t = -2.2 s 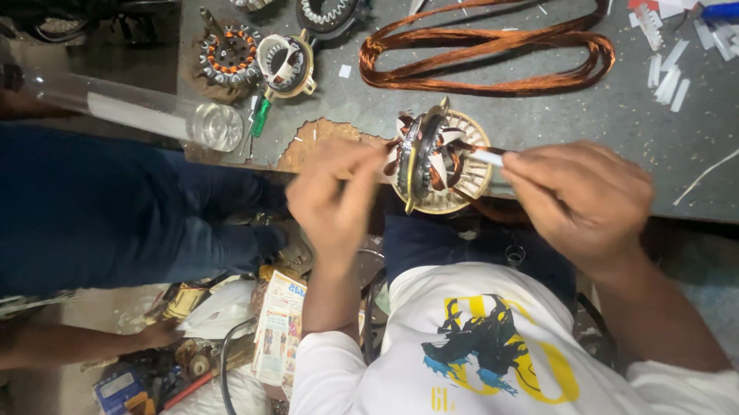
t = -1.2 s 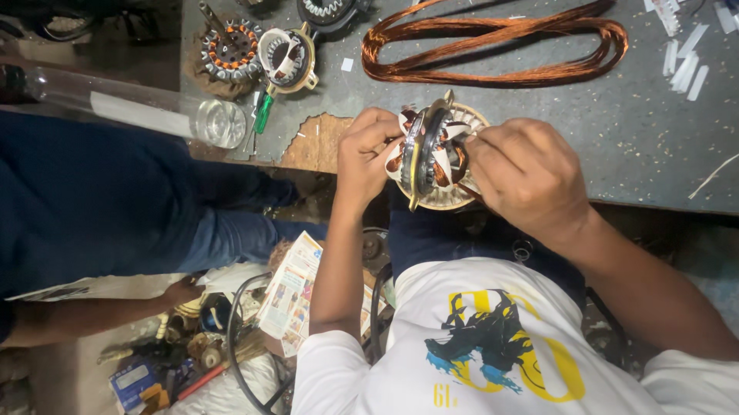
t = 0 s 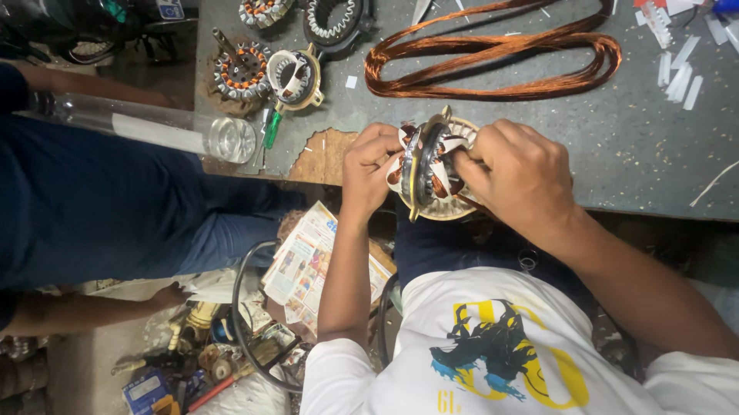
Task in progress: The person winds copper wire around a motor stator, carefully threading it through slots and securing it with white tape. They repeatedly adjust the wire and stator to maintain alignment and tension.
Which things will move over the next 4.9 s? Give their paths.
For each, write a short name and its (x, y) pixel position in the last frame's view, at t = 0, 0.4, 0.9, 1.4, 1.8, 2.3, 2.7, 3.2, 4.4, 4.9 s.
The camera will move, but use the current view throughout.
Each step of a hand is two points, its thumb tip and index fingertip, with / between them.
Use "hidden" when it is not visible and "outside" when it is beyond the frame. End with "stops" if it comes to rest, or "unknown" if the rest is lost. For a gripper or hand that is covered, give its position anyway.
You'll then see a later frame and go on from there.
motor stator with brass ring: (428, 163) (429, 168) (439, 169) (443, 166) (440, 163) (430, 162) (424, 162) (415, 161) (404, 175) (399, 167)
small copper wire coil: (466, 198) (499, 192) (516, 186) (496, 214) (487, 215) (485, 186) (448, 155) hidden hidden hidden
left hand: (410, 154)/(411, 144) (375, 193)/(399, 171) (395, 175)/(403, 167) (395, 178)/(406, 169) (396, 167)/(404, 164) (388, 167)/(392, 165) (388, 168)/(391, 167) (380, 165)/(388, 161) (375, 175)/(380, 173) (374, 171)/(372, 168)
right hand: (458, 156)/(485, 157) (514, 175)/(500, 150) (550, 168)/(539, 152) (480, 193)/(458, 183) (471, 187)/(461, 177) (501, 168)/(482, 146) (482, 193)/(456, 172) (466, 193)/(451, 177) (452, 208)/(434, 190) (449, 201)/(432, 184)

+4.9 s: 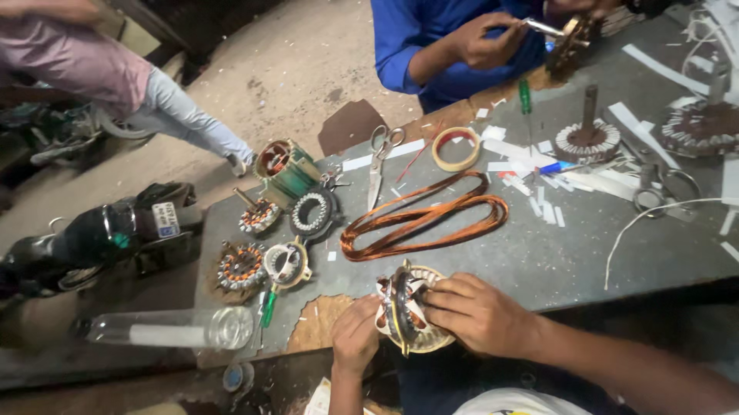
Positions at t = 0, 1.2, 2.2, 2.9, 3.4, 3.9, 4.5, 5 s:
motor stator with brass ring: (403, 308) (407, 299) stops
small copper wire coil: hidden (443, 288) (483, 324) (485, 326) (516, 321) (517, 321) (520, 324) (525, 323)
left hand: (384, 313)/(382, 309) (365, 322)/(366, 291) (404, 341)/(373, 279) outside/(506, 390) (496, 311)/(504, 288) stops
right hand: (446, 326)/(430, 313) (458, 326)/(438, 307) (523, 308)/(505, 297) (531, 328)/(519, 324) (524, 333)/(534, 305) (538, 314)/(534, 311) (547, 321)/(541, 312) (581, 298)/(578, 291)

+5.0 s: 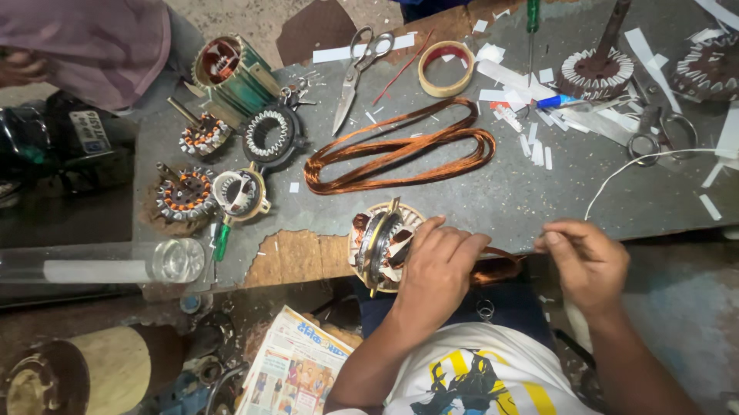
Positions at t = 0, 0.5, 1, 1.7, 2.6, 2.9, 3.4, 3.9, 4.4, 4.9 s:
small copper wire coil: (497, 265) (497, 262) (494, 266) (442, 246) (441, 281) (406, 295) (419, 283) (436, 260) (435, 248) (432, 248)
left hand: (469, 252)/(484, 237) (469, 257)/(483, 240) (466, 254)/(481, 238) (496, 296)/(505, 278) (436, 321)/(428, 304) (393, 320)/(379, 291) (399, 330)/(391, 299) (381, 281)/(363, 208) (386, 287)/(349, 233) (362, 299)/(332, 237)
right hand: (552, 236)/(549, 229) (528, 251)/(532, 251) (532, 266)/(528, 248) (496, 303)/(489, 281) (442, 313)/(434, 301) (432, 324)/(431, 302) (436, 328)/(426, 311) (474, 296)/(453, 291) (460, 292)/(449, 273) (436, 272)/(437, 265)

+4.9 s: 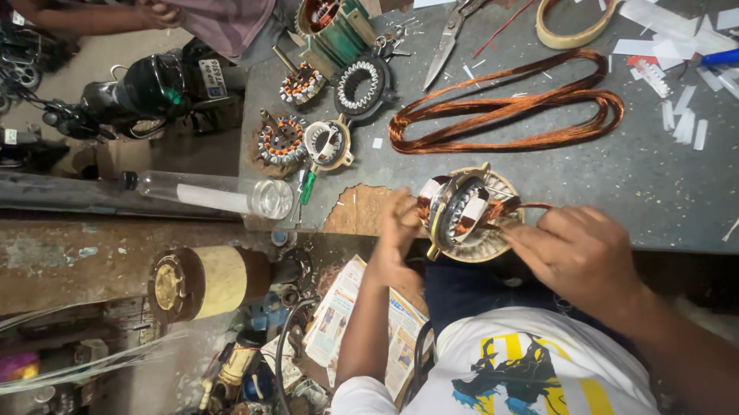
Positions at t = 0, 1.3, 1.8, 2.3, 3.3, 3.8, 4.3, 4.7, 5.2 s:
small copper wire coil: (510, 214) (507, 220) (495, 217) (500, 220) (497, 218) (494, 217) (501, 219) (505, 209) (505, 209)
left hand: (427, 258)/(404, 194) (451, 221)/(456, 211) (426, 220)/(435, 207) (413, 221)/(433, 203) (423, 222)/(442, 200) (425, 222)/(434, 207) (419, 218)/(424, 206) (406, 253)/(402, 245) (533, 303)/(533, 294)
right hand: (511, 242)/(514, 233) (493, 247)/(499, 254) (480, 241)/(487, 241) (483, 246)/(485, 228) (488, 243)/(490, 235) (489, 241)/(492, 233) (513, 251)/(490, 233) (694, 146)/(708, 138) (693, 181)/(704, 176)

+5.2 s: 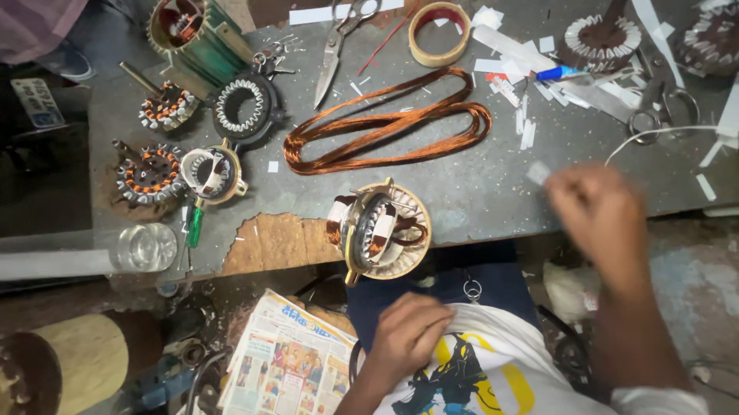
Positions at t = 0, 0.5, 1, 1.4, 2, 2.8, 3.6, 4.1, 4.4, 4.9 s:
motor stator with brass ring: (366, 232) (366, 232) (366, 232) (366, 232) (366, 232) (365, 242) (381, 234) (381, 233) (373, 232) (371, 229)
white insulation strip: (539, 174) (450, 305) (431, 262) (424, 318) (432, 301) (407, 254) (419, 239) hidden hidden hidden
left hand: (450, 317)/(448, 309) (440, 306)/(443, 298) (318, 267)/(314, 262) (423, 330)/(416, 299) (425, 307)/(427, 294) (331, 252)/(325, 236) (346, 245)/(351, 223) (347, 243)/(353, 222) (349, 247)/(355, 225) (350, 229)/(360, 210)
right hand: (554, 185)/(560, 179) (463, 309)/(458, 292) (446, 268)/(445, 254) (441, 313)/(434, 298) (438, 306)/(435, 294) (426, 262)/(417, 254) (426, 258)/(416, 246) (436, 256)/(409, 245) (421, 249)/(426, 229) (408, 223)/(400, 202)

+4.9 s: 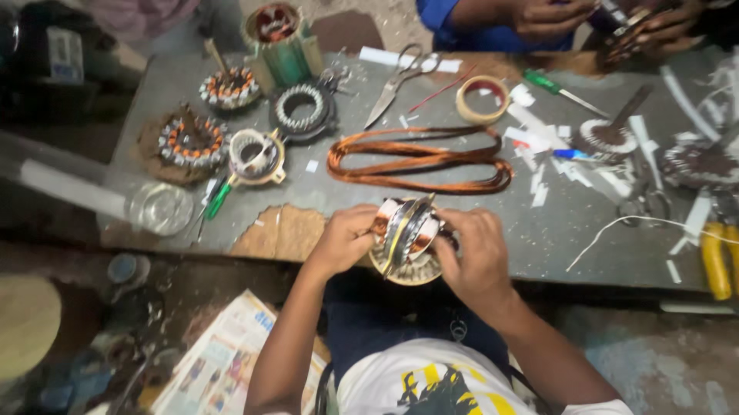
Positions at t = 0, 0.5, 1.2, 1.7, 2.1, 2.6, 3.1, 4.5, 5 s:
motor stator with brass ring: (405, 234) (406, 227) (405, 229) (406, 230) (405, 239) (402, 246) (399, 251) stops
left hand: (373, 236)/(389, 221) (370, 225)/(389, 210) (368, 229)/(382, 210) (381, 225)/(390, 214) (387, 230)/(395, 228) (372, 237)/(377, 224) (371, 244)/(374, 231) (359, 244)/(361, 235) (366, 245)/(363, 233)
right hand: (438, 238)/(444, 214) (432, 233)/(444, 228) (427, 243)/(429, 241) (426, 245)/(432, 238) (423, 233)/(422, 222) (429, 252)/(429, 234) (425, 257)/(421, 236) (432, 259)/(427, 247) (434, 255)/(432, 243)

